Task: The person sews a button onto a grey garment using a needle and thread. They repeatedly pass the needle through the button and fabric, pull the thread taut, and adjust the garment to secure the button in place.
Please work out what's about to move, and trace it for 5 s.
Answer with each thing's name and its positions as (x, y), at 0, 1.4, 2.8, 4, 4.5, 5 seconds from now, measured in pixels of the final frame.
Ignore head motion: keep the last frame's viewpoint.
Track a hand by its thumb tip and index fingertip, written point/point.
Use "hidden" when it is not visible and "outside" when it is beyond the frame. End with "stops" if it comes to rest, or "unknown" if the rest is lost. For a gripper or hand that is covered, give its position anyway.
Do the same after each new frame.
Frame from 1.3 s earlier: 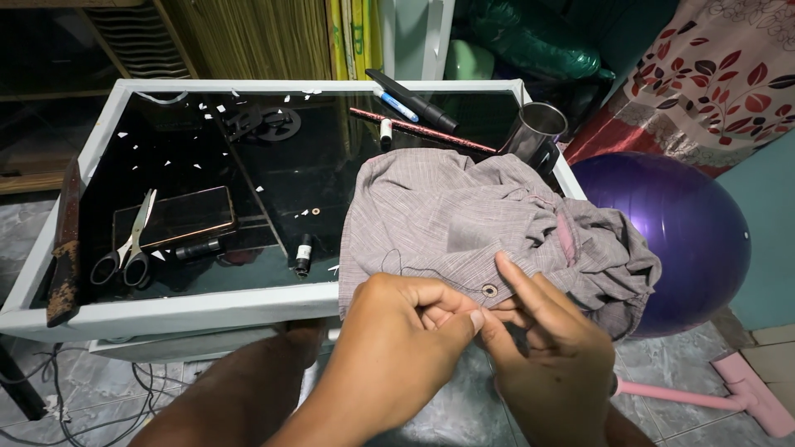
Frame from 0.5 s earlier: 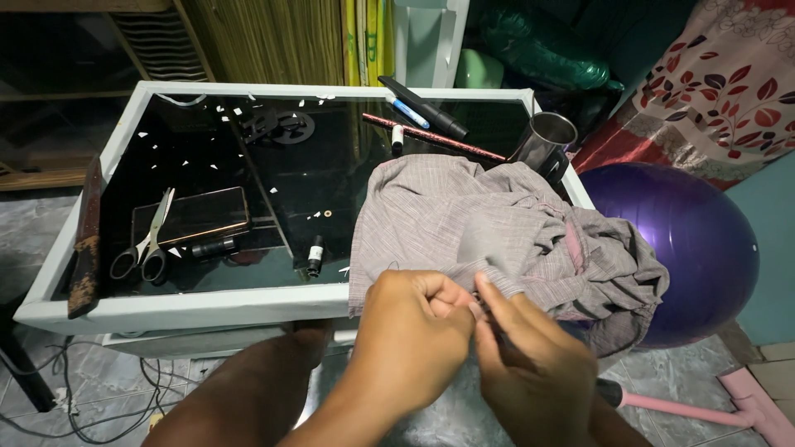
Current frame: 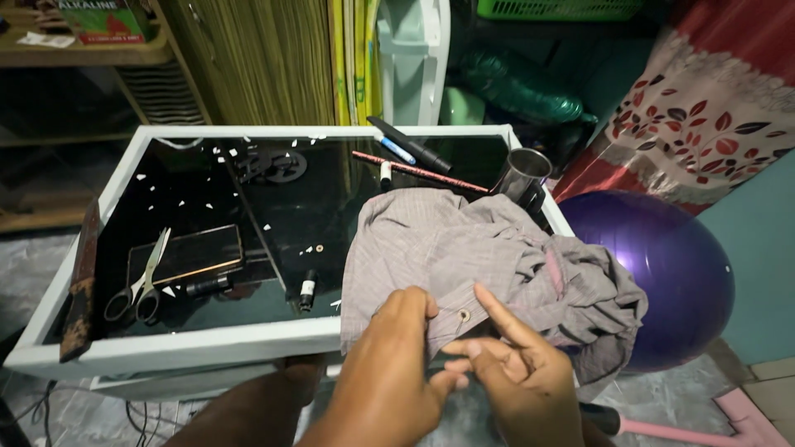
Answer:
grey garment: (484, 268) (495, 267) (493, 280) (486, 286) (488, 267) (500, 270)
small round button: (465, 315) hidden hidden hidden hidden (472, 344)
sewing needle with dark thread: hidden (466, 334) (204, 230) (235, 292) (461, 325) (459, 338)
left hand: (460, 372)/(433, 307) (442, 346)/(458, 339) (197, 229)/(204, 241) (240, 304)/(243, 302) (443, 333)/(442, 333) (446, 342)/(441, 345)
right hand: (471, 352)/(474, 292) (473, 344)/(459, 346) (477, 333)/(469, 328) (491, 331)/(492, 323) (481, 352)/(483, 336) (496, 375)/(483, 363)

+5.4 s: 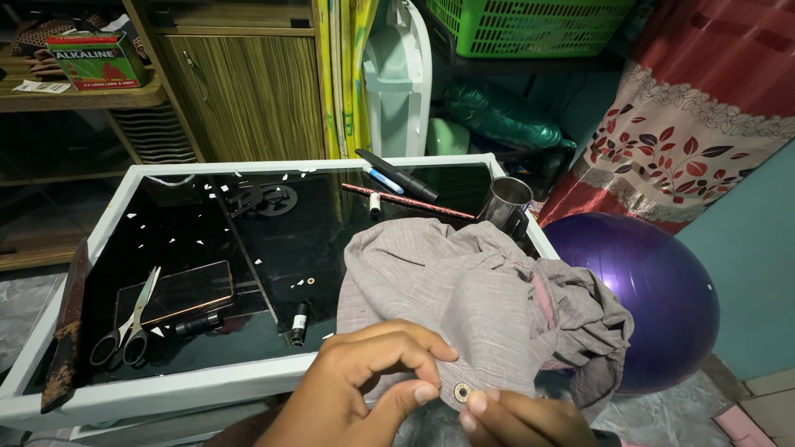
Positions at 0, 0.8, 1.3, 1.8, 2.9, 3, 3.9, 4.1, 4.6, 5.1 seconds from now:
small round button: (462, 392) hidden hidden hidden hidden hidden (469, 390) (470, 399) (470, 409) hidden
left hand: (434, 389)/(431, 390) (432, 386)/(426, 384) (438, 373)/(441, 372) (438, 370)/(441, 362) (433, 376)/(436, 373) (435, 385)/(439, 385) (459, 398)/(461, 391) (456, 402)/(460, 394) (450, 407)/(457, 399) (452, 371)/(455, 356)
right hand: (462, 404)/(475, 397) (469, 362)/(455, 354) (472, 365)/(454, 352) (474, 364)/(463, 347) (466, 373)/(473, 352) (476, 386)/(480, 371) (486, 403)/(496, 390) (479, 410)/(494, 393) (484, 413)/(487, 403) (473, 357)/(477, 352)

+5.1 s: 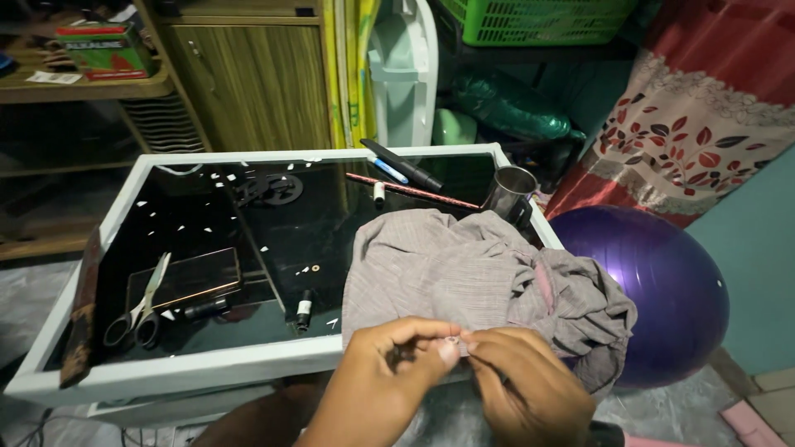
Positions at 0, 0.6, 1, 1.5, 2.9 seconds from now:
grey garment: (482, 286) (442, 297) (443, 294) (444, 289) (459, 290)
left hand: (452, 360)/(456, 345) (438, 338)/(430, 334) (426, 333)/(422, 324) (444, 349)/(447, 342) outside
right hand: (473, 346)/(477, 341) (475, 342)/(478, 317) (482, 357)/(464, 311) (469, 355)/(474, 316) (509, 316)/(498, 278)

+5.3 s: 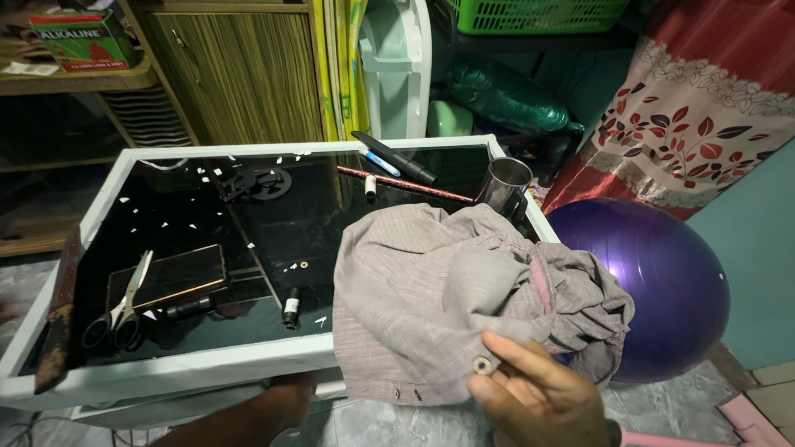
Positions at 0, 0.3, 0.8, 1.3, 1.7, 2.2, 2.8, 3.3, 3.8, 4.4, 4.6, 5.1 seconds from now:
grey garment: (472, 296) (484, 299) (484, 279) (482, 280) (480, 278) (481, 281) (479, 282) (479, 284) (479, 284) (476, 288) (477, 287) (478, 278)
small round button: (481, 365) (459, 342) (461, 335) (462, 336) (459, 336) (458, 332) hidden hidden (440, 327) hidden hidden hidden
sewing needle with dark thread: hidden (305, 274) (447, 338) (451, 339) (449, 342) (453, 336) hidden hidden hidden hidden hidden hidden
left hand: (48, 268)/(46, 253) (279, 277)/(281, 265) (423, 331)/(426, 331) (426, 333)/(434, 335) (434, 336)/(436, 333) (432, 343)/(439, 334) (437, 337)/(438, 327) (435, 344)/(435, 334) (409, 357)/(419, 323) (392, 333)/(384, 304) (414, 341)/(415, 318) (420, 334)/(424, 334)
right hand: (481, 383)/(485, 337) (454, 363)/(463, 318) (453, 354)/(469, 311) (452, 357)/(470, 312) (451, 357)/(469, 311) (451, 353)/(466, 310) (443, 353)/(454, 314) (439, 357)/(446, 316) (447, 352)/(446, 316) (454, 357)/(448, 352) (456, 350)/(449, 348) (460, 337)/(455, 336)

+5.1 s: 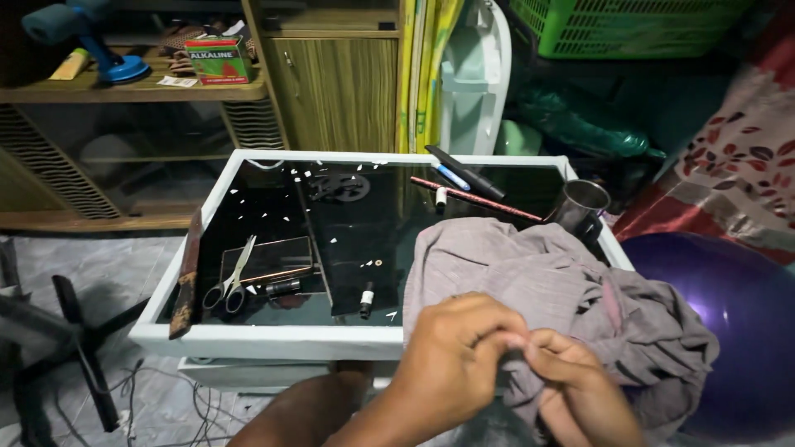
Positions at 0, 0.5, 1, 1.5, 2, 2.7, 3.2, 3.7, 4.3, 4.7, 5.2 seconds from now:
grey garment: (553, 296) (550, 308) (549, 310) (549, 310) (547, 311) (546, 309) (547, 302) stops
sewing needle with dark thread: hidden (426, 317) (295, 271) (179, 253) (136, 253) (322, 267) (513, 366) stops
left hand: (507, 336)/(511, 336) (423, 321)/(415, 320) (301, 272)/(303, 286) (174, 244)/(173, 264) (128, 248)/(134, 290) (313, 271)/(310, 268) (512, 373)/(510, 363) (511, 366)/(515, 359) (506, 367)/(512, 360) (514, 373)/(516, 374) (512, 372)/(517, 368)
right hand: (530, 351)/(523, 350) (516, 356)/(528, 332) (532, 356)/(537, 332) (533, 355)/(540, 328) (534, 353)/(542, 332) (526, 364)/(513, 352) (538, 364)/(521, 355) (535, 364)/(527, 353) (534, 370)/(529, 356) stops

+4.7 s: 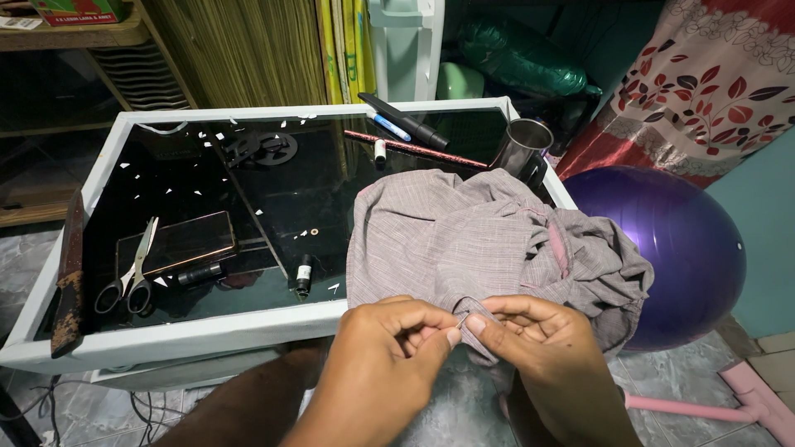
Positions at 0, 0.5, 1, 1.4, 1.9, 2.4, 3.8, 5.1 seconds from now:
small round button: hidden hidden hidden (478, 321) (493, 340) (494, 338) hidden (486, 291)
sewing needle with dark thread: (460, 324) (458, 324) (461, 321) (466, 336) (474, 346) (477, 345) hidden (77, 204)
left hand: (457, 338)/(459, 338) (455, 337)/(461, 331) (453, 338)/(459, 330) (459, 341)/(461, 342) (471, 353)/(476, 344) (475, 350)/(481, 345) (443, 323)/(442, 330) (57, 209)/(82, 212)
right hand: (482, 329)/(479, 315) (481, 330)/(477, 313) (482, 333)/(482, 314) (478, 350)/(486, 333) (487, 352)/(503, 358) (488, 354)/(503, 358) (460, 384)/(452, 361) (475, 309)/(498, 286)

